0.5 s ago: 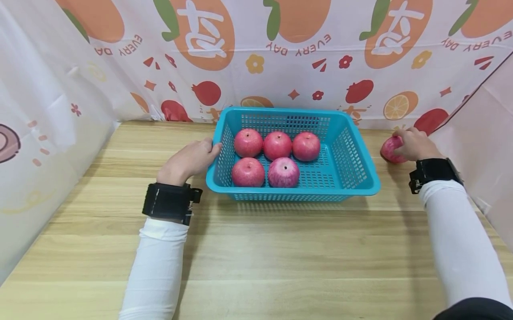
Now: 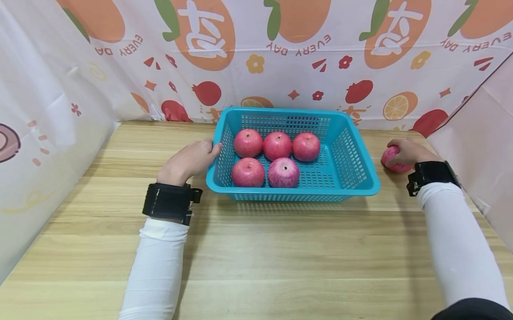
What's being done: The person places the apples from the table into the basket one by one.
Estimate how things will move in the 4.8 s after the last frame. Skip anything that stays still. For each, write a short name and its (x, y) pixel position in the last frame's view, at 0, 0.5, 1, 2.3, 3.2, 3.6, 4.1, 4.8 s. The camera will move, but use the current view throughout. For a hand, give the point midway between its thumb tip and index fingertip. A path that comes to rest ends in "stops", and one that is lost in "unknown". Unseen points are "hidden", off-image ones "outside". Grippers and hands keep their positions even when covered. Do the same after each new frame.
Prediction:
pink-red streaked apple: (398, 158) (398, 159) (397, 156) (390, 135) (380, 124) (375, 123) (369, 123) (364, 126)
right hand: (375, 154) (374, 155) (373, 152) (368, 129) (359, 118) (354, 117) (349, 117) (343, 120)

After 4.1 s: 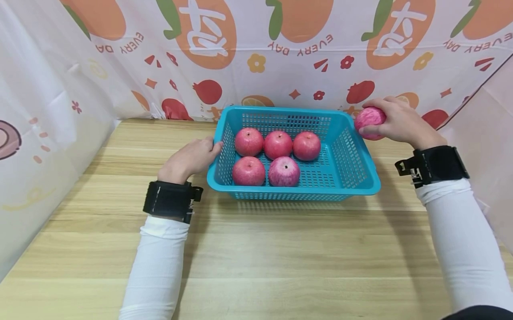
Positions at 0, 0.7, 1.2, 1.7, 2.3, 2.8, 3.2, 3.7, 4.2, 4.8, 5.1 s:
pink-red streaked apple: (370, 124) (365, 126) (360, 127) (356, 128) (348, 132) (341, 135) (336, 137) (330, 141) (325, 144) (322, 150) (322, 154)
right hand: (350, 117) (344, 120) (338, 122) (334, 123) (326, 129) (319, 134) (314, 137) (307, 143) (303, 146) (300, 153) (299, 155)

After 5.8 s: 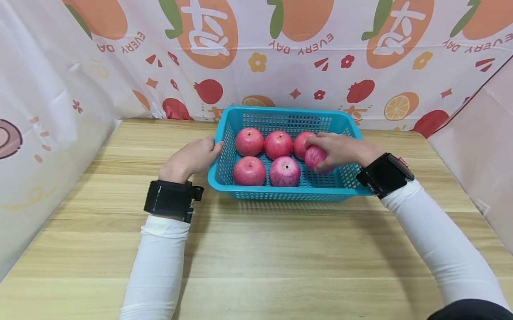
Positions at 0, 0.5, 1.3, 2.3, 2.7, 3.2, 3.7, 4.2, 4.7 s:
pink-red streaked apple: (320, 158) (319, 163) (318, 172) stops
right hand: (298, 159) (296, 164) (296, 172) (308, 153) (317, 144) (331, 139) (337, 139) (348, 139) (350, 145)

